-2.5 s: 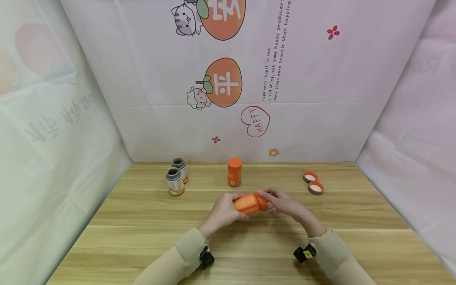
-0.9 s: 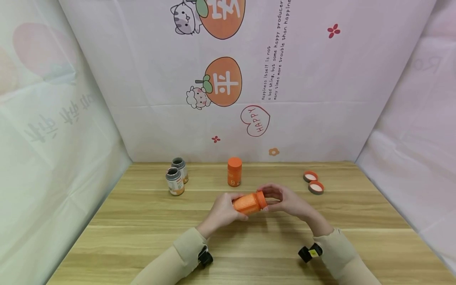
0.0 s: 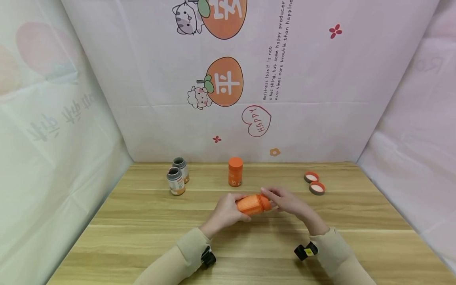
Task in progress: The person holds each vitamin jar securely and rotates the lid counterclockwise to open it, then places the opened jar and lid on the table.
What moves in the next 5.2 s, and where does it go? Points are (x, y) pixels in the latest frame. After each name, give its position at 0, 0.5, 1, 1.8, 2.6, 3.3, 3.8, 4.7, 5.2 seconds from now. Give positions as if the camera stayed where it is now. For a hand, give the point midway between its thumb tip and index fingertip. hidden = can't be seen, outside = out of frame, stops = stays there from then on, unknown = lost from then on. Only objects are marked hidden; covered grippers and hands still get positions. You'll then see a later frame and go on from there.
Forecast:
orange vitamin jar with foil seal: (249, 205) (248, 205) (248, 205) (247, 206) (247, 206) (247, 206) (247, 203) (237, 196) (227, 191)
orange screw lid: (265, 203) (265, 203) (264, 201) (263, 201) (264, 203) (265, 201) (267, 195) (278, 190) (287, 192)
left hand: (255, 209) (255, 209) (254, 209) (253, 209) (254, 211) (253, 209) (252, 206) (243, 200) (234, 195)
right hand: (266, 192) (266, 195) (266, 197) (267, 201) (265, 196) (266, 197) (269, 192) (280, 189) (291, 191)

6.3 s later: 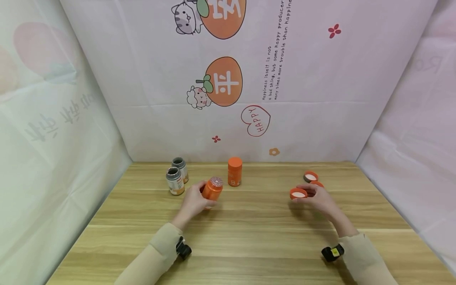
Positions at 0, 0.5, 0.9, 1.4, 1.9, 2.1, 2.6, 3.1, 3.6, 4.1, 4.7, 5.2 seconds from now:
orange vitamin jar with foil seal: (212, 191) (204, 191) (198, 190) (193, 191) (188, 191) (185, 192) (180, 193) (176, 193) (174, 194) stops
orange screw lid: (299, 194) (302, 195) (307, 198) (311, 200) (316, 200) (318, 201) stops
left hand: (219, 194) (211, 193) (205, 192) (199, 192) (194, 193) (191, 193) (186, 194) (182, 196) (179, 196) (177, 194) (176, 195) (172, 200)
right hand: (300, 192) (304, 194) (309, 196) (313, 199) (320, 200) (322, 200) (325, 200) (325, 200) (327, 200) stops

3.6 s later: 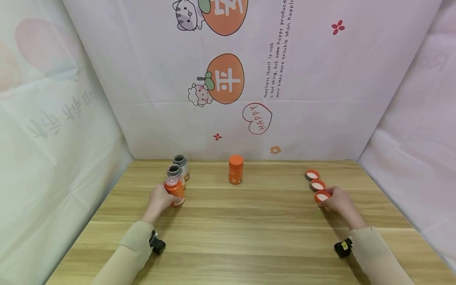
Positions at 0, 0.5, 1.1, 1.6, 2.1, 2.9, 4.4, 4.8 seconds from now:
left hand: (180, 194) (178, 192) (177, 193) (173, 197) (173, 206) (190, 208) (219, 188) (226, 182)
right hand: (328, 199) (328, 198) (328, 198) (331, 200) (334, 204) (323, 207) (289, 195) (285, 191)

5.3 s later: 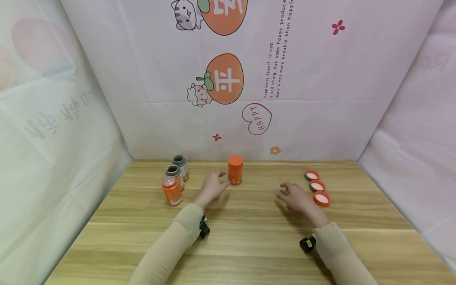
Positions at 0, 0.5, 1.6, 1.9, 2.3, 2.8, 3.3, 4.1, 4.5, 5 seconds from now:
orange vitamin jar with white lettering: (235, 173) (235, 173) (236, 175) (236, 178) (236, 179) (235, 180) (237, 182) (240, 192) (243, 197) (244, 202)
orange screw lid: (236, 161) (236, 161) (236, 161) (238, 165) (239, 167) (240, 169) (245, 173) (250, 184) (253, 189) (256, 194)
left hand: (232, 176) (237, 174) (242, 176) (241, 179) (240, 181) (240, 183) (241, 186) (245, 197) (248, 202) (251, 205)
right hand: (283, 189) (282, 189) (282, 188) (280, 187) (278, 186) (275, 184) (271, 185) (264, 183) (260, 185) (256, 190)

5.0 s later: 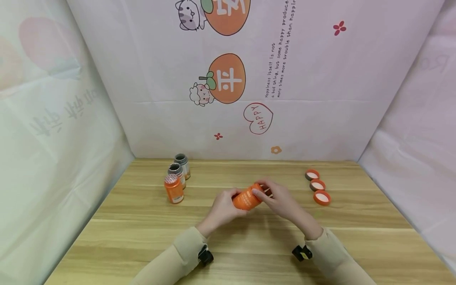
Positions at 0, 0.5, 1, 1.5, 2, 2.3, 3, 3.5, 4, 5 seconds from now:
orange vitamin jar with white lettering: (246, 199) (245, 202) (243, 203) (243, 206) (243, 210) (242, 210) (243, 211) (245, 208) (245, 201) (243, 204)
orange screw lid: (257, 192) (258, 196) (257, 197) (257, 200) (258, 202) (257, 203) (258, 204) (260, 202) stops
left hand: (252, 203) (252, 206) (251, 207) (251, 210) (250, 213) (249, 214) (250, 214) (252, 213) (252, 206) (250, 208)
right hand: (257, 188) (256, 195) (256, 197) (257, 199) (257, 202) (257, 205) (258, 204) (258, 194) (260, 193) (260, 197)

